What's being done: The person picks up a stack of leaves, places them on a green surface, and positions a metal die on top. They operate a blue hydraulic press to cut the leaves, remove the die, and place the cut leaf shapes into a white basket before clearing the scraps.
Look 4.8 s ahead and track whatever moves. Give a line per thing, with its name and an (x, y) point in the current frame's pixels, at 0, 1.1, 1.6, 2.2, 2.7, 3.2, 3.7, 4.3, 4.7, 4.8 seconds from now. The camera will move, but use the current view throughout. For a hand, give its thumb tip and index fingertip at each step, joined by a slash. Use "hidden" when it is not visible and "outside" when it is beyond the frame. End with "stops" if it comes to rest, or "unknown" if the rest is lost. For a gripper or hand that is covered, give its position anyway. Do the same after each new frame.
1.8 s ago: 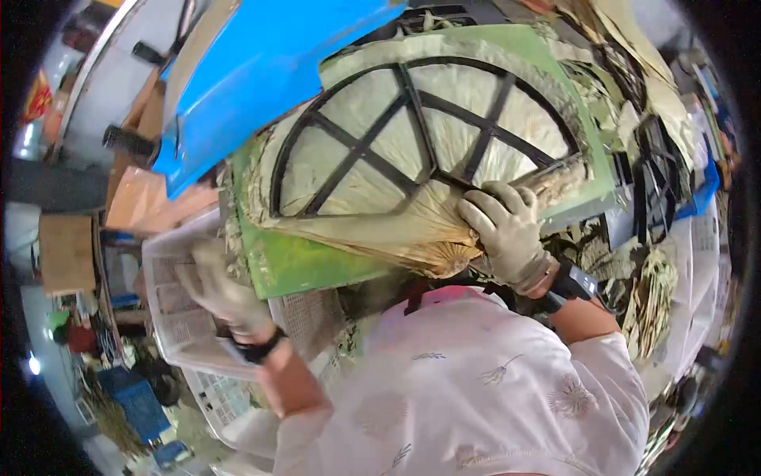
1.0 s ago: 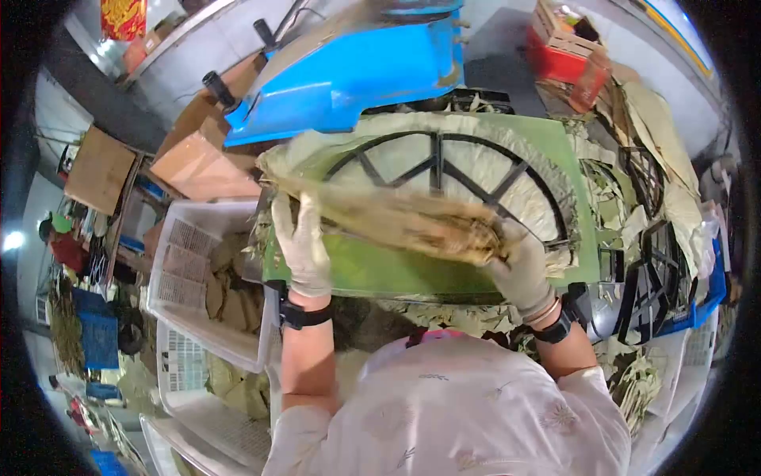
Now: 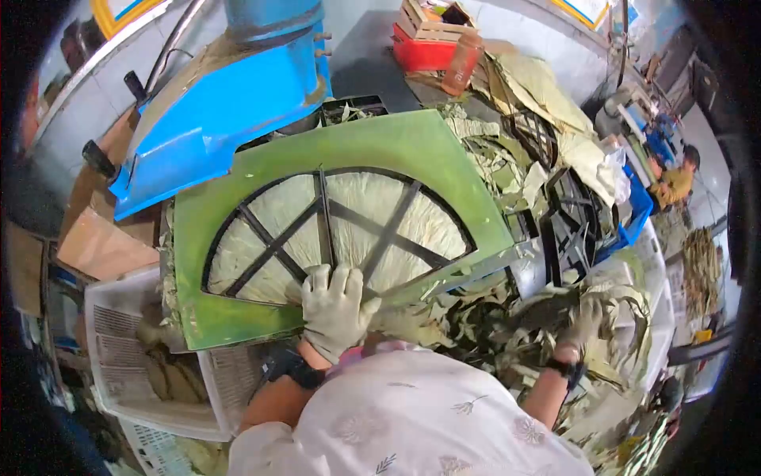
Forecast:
black quarter-fan metal die: (392, 228) (496, 146) (503, 156) (510, 166) stops
black quarter-fan metal die: (271, 242) (271, 242) (271, 242) (269, 243) (469, 160) (513, 159) (513, 166) stops
stack of wide fan-shaped leaf pieces: (357, 226) (357, 226) (357, 226) (357, 226) (348, 225) (349, 235) (322, 240) (301, 241) (315, 243) (315, 262)
left hand: (379, 300)/(357, 273) (354, 281)/(321, 255) (344, 274)/(318, 257) (328, 310)/(282, 265) (326, 300)/(285, 268) (321, 281)/(291, 262) (401, 307)/(385, 273) (256, 296)/(242, 276) (246, 363)/(247, 349) (248, 368)/(252, 351)
right hand: (582, 306)/(592, 303) (500, 162)/(504, 156) (431, 141)/(435, 132) (300, 244)/(297, 237) (488, 178)/(493, 173) (516, 180)/(522, 177) (409, 206)/(412, 178) (359, 196)/(359, 166) (285, 202)/(300, 169) (270, 225)/(287, 190)

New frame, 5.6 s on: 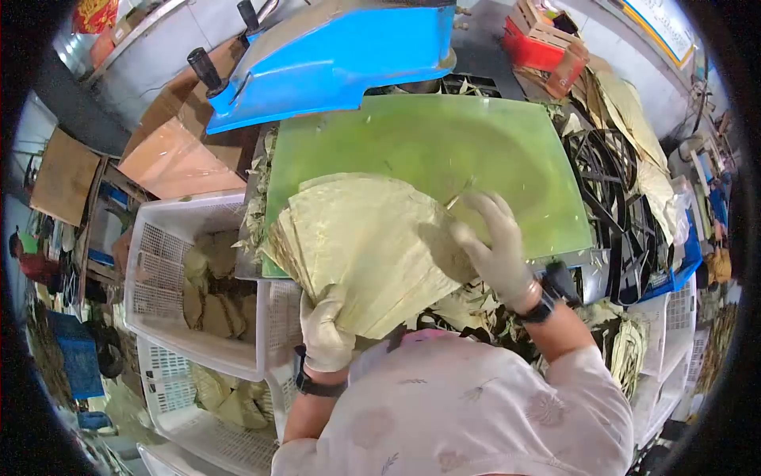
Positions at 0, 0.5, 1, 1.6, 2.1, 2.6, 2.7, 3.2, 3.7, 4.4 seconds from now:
stack of wide fan-shaped leaf pieces: (366, 250) (411, 165) (430, 196) (418, 205) (189, 341) (248, 393) (244, 388) (201, 374) (214, 366) (214, 366)
left hand: (342, 298)/(339, 277) (404, 246)/(377, 203) (375, 242)/(381, 220) (408, 288)/(384, 256) (217, 407)/(200, 405) (250, 416)/(246, 420) (252, 413)/(242, 415) (191, 405)/(194, 406) (208, 417)/(208, 418) unknown
right hand: (455, 238)/(462, 210) (487, 251)/(465, 225) (495, 233)/(487, 227) (466, 259)/(461, 266) (391, 269)/(376, 248) (334, 232)/(351, 206) (329, 236)/(347, 209) (329, 234)/(345, 211) (219, 338)/(208, 323) (262, 386)/(243, 371)

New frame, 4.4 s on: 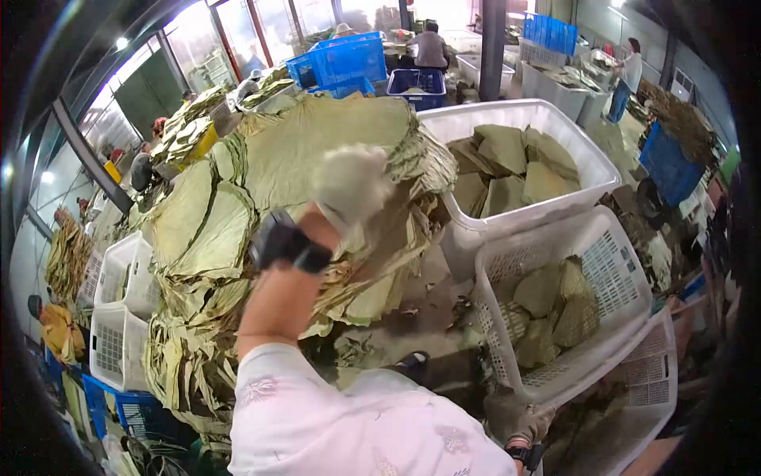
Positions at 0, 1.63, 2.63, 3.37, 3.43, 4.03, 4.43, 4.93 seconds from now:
stack of large pale green leaves: (321, 149) (361, 130) (615, 447) hidden hidden hidden hidden hidden
left hand: (387, 180)/(375, 161) (314, 61)/(314, 53) (550, 439)/(571, 451) (634, 459)/(632, 467) (641, 452)/(633, 468) unknown
right hand: (533, 403)/(553, 405) (534, 411)/(550, 413) outside/(596, 469) unknown

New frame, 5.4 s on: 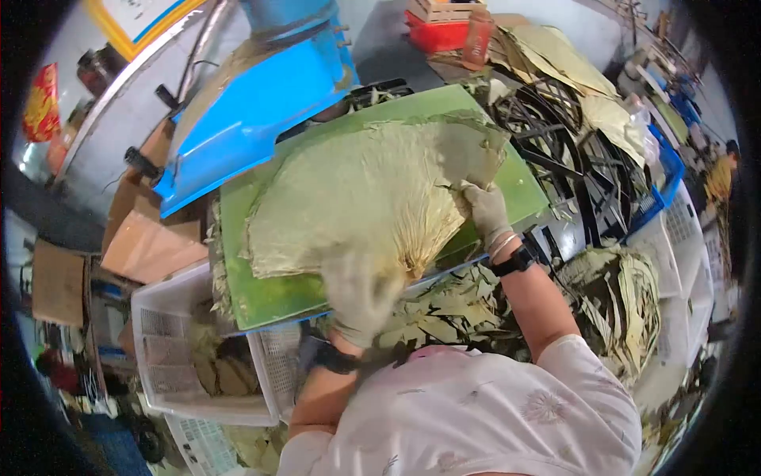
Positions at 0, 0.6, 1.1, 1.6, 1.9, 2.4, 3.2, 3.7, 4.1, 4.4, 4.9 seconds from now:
blue press swing arm: (250, 119) (250, 119) (250, 119) (250, 119) (250, 119) (250, 119) (250, 119) (248, 151) (315, 147) (391, 114) (443, 123)
stack of large pale green leaves: (369, 196) (408, 183) (388, 194) (367, 200) stops
wide black fan-shaped metal die: (606, 178) (606, 178) (606, 166) (559, 141) (411, 162) (352, 189) (374, 173) (364, 185) (372, 167) stops
left hand: (395, 272)/(366, 247) (431, 273)/(408, 247) (429, 267)/(408, 247) (424, 273)/(404, 252) (422, 277)/(404, 255) (417, 278)/(402, 252) (138, 139)/(128, 141) (148, 172)/(140, 178) (151, 238)/(141, 228) (180, 224)/(188, 213) (289, 217)/(279, 199)
right hand: (462, 182)/(458, 183) (575, 170)/(584, 168) (577, 175)/(588, 178) (570, 201)/(572, 189) (463, 228)/(460, 212) (403, 234)/(399, 221) (403, 235)/(405, 224) (402, 232)/(406, 223) (395, 218)/(386, 200) (430, 176)/(384, 163) (501, 116)/(477, 123)

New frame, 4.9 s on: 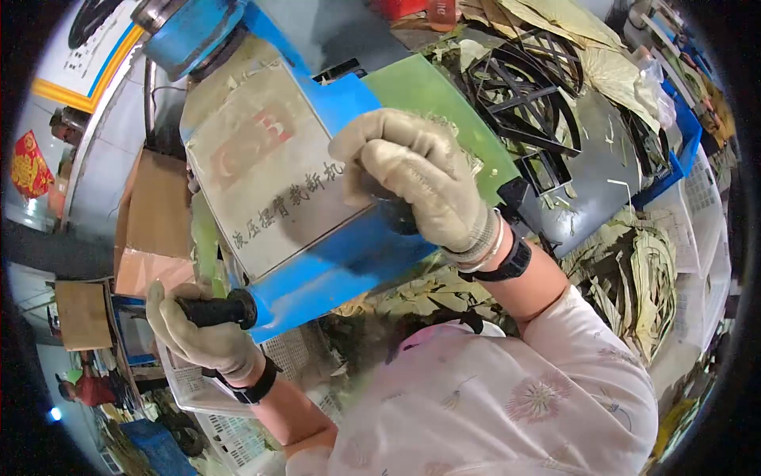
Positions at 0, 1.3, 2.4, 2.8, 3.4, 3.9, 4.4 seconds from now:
blue press swing arm: (291, 178) (239, 196) (206, 149) stops
wide black fan-shaped metal die: (278, 206) (278, 206) (278, 206) (278, 206) (278, 206) (285, 237) (563, 151)
dried leaf offcuts: hidden (317, 296) (328, 220) (684, 234) (646, 283) stops
left hand: (190, 294)/(166, 295) (121, 248)/(127, 256) (239, 245)/(221, 224) (361, 264)/(351, 239) (362, 294)/(333, 263) (371, 295)/(338, 289) (363, 288)/(339, 256)
right hand: (368, 149)/(343, 162) (352, 312)/(321, 274) (418, 230)/(422, 185) unknown

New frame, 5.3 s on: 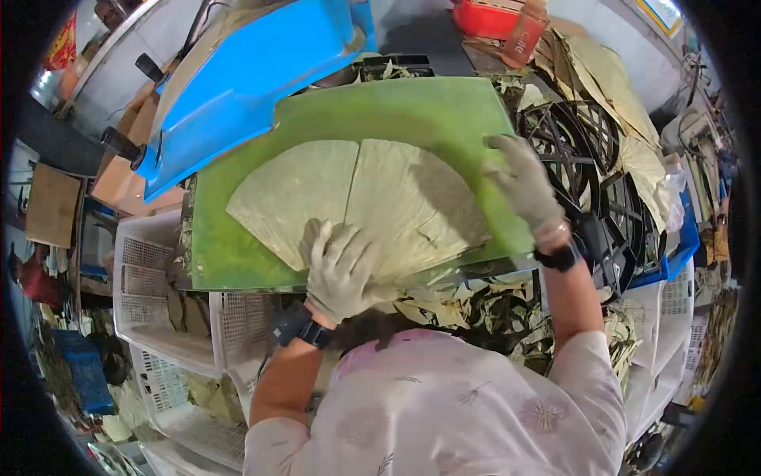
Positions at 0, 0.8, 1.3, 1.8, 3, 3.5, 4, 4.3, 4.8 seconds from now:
stack of large pale green leaves: (357, 205) (309, 198) (313, 214) (288, 264) outside outside outside stops
left hand: (400, 293)/(374, 245) (257, 261)/(262, 247) (248, 308)/(258, 293) (255, 336)/(242, 318) outside outside (220, 444)/(226, 442) (286, 468)/(293, 464) (326, 464)/(330, 456)
right hand: (486, 162)/(492, 141) (394, 185)/(397, 162) (285, 188)/(296, 156) (287, 240)/(289, 212) (170, 353)/(157, 336) (170, 370)/(157, 356) (174, 394)/(162, 386) (177, 404)/(169, 396) (185, 418)/(179, 415)

